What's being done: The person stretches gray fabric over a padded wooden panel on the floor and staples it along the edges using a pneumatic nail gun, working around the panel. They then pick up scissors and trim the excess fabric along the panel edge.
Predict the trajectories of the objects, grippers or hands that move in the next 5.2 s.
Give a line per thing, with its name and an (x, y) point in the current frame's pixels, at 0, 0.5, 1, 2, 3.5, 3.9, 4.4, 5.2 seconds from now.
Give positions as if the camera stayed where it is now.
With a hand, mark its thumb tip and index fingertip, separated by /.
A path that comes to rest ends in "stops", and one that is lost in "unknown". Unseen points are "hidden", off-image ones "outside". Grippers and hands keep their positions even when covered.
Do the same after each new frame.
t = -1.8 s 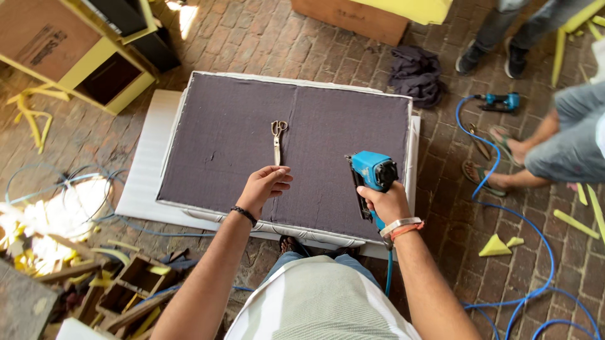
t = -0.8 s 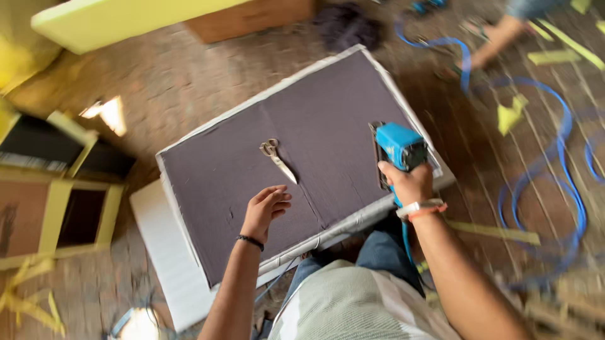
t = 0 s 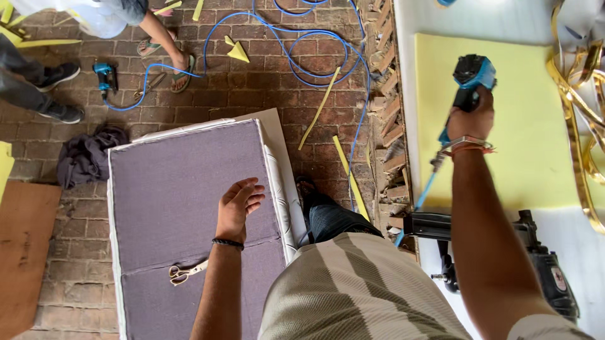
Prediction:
blue pneumatic staple gun: (471, 83) (461, 123) hidden hidden hidden hidden hidden hidden
left hand: (251, 185)/(257, 180) (229, 197)/(236, 191) (182, 243)/(183, 237) outside outside outside outside outside
right hand: (457, 106)/(480, 81) (354, 121)/(364, 108) (205, 155)/(199, 145) outside outside outside outside outside

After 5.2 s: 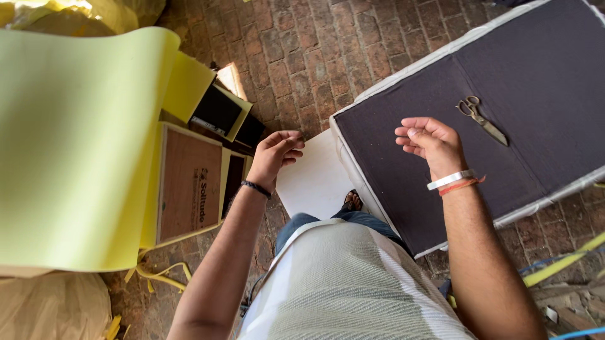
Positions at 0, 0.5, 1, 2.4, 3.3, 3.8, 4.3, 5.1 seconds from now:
left hand: (293, 137)/(297, 135) (346, 102)/(352, 105) (340, 92)/(347, 93) (340, 139)/(339, 147) (435, 275)/(431, 275) (440, 280)/(437, 277) (416, 199)/(421, 202) (417, 189)/(418, 188)
right hand: (412, 131)/(405, 125) (432, 145)/(427, 137) (390, 160)/(396, 149) (396, 224)/(392, 224) outside outside (469, 326)/(476, 326) (463, 311)/(469, 310)

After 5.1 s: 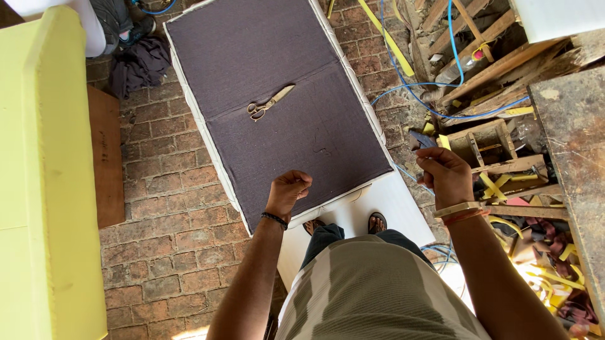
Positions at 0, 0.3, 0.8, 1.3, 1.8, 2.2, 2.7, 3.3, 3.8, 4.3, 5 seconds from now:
left hand: (310, 180)/(309, 180) (305, 183)/(305, 181) (303, 184)/(309, 183) (305, 188)/(311, 188) (257, 203)/(263, 202) (284, 174)/(292, 168) (422, 66)/(431, 62) outside outside outside outside
right hand: (420, 160)/(419, 155) (412, 157)/(409, 152) (420, 154)/(418, 149) (428, 163)/(426, 158) (383, 147)/(380, 144) (393, 158)/(387, 153) (548, 46)/(540, 45) (588, 15)/(579, 14) outside outside outside

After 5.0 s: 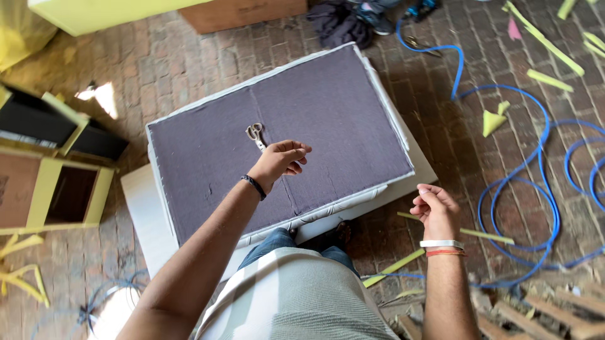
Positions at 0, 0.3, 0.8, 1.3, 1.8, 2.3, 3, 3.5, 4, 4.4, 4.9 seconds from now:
large metal scissors with brass handles: (259, 141) (259, 141) (259, 141) (259, 141) (259, 141) (259, 144) (251, 166) (208, 212) (220, 225) (236, 225) (222, 227)
loose dark thread: (208, 192) (208, 192) (208, 192) (208, 192) (208, 192) (208, 192) (208, 192) (208, 192) (208, 192) (213, 191) (183, 205)
left hand: (302, 151)/(308, 151) (252, 159)/(258, 158) (197, 181)/(203, 178) (160, 195)/(166, 193) (169, 219)/(175, 217) (208, 224)/(212, 223) (211, 214)/(217, 215) (216, 224)/(222, 221) (212, 199)/(213, 199) (219, 198)/(217, 201) (182, 209)/(179, 208)
right hand: (423, 189)/(421, 187) (366, 155)/(363, 154) (293, 151)/(291, 151) (237, 173)/(237, 173) (261, 169)/(265, 166) (270, 170)/(275, 159) (245, 187)/(251, 190) (229, 213)/(225, 205) (225, 245)/(237, 244) (238, 247)/(244, 254) (227, 247)/(232, 254)

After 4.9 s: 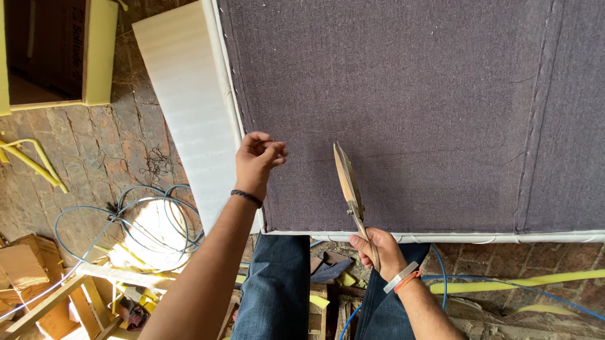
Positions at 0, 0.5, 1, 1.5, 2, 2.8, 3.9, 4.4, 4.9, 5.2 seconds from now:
large metal scissors with brass handles: (354, 205) (366, 213) (346, 220) (446, 224) (515, 238) (513, 229) (557, 293) (545, 297) (543, 293) (547, 288)
loose dark thread: (286, 147) (215, 137) (209, 134) (199, 133) hidden hidden hidden hidden hidden hidden
loose dark thread: hidden hidden hidden hidden outside outside outside outside (591, 173) (585, 175)
left hand: (272, 143)/(267, 140) (197, 143)/(194, 140) (189, 153)/(184, 151) (300, 175)/(299, 159) (486, 165)/(486, 154) (462, 162)/(463, 161) (570, 222)/(578, 221) (543, 202)/(549, 198) (555, 200)/(558, 200) (558, 211)/(556, 209)
right hand: (353, 237)/(357, 247) (364, 244)/(369, 256) (347, 247)/(355, 262) (420, 246)/(420, 264) (483, 264)/(483, 277) (479, 254)/(482, 270) (504, 298)/(492, 308) (501, 304)/(491, 317) (501, 303)/(488, 315) (506, 298)/(491, 308)

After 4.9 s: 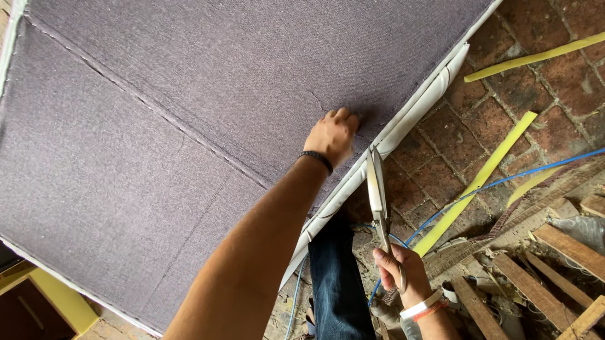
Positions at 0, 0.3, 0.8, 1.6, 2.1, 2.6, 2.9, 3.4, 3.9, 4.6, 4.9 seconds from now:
large metal scissors with brass handles: (380, 219) (376, 214) (374, 217) (371, 217) (313, 200) (52, 311) outside outside (241, 269) (271, 180) (261, 182)
loose dark thread: (320, 104) (321, 107) (325, 114) hidden hidden (64, 327) (85, 326) (132, 300) (132, 300) hidden hidden
left hand: (344, 131)/(352, 126) (344, 142)/(347, 139) (347, 147)/(352, 143) (296, 185)/(302, 191) (159, 278)/(169, 279) outside outside outside (146, 229)/(154, 218) (207, 131)/(205, 133) (202, 137)/(202, 136)
right hand: (376, 249)/(381, 266) (373, 243)/(375, 259) (373, 246)/(373, 262) (368, 252)/(373, 269) (311, 245)/(324, 259) outside outside outside (233, 304)/(248, 320) (275, 212)/(294, 221) (267, 211)/(287, 220)

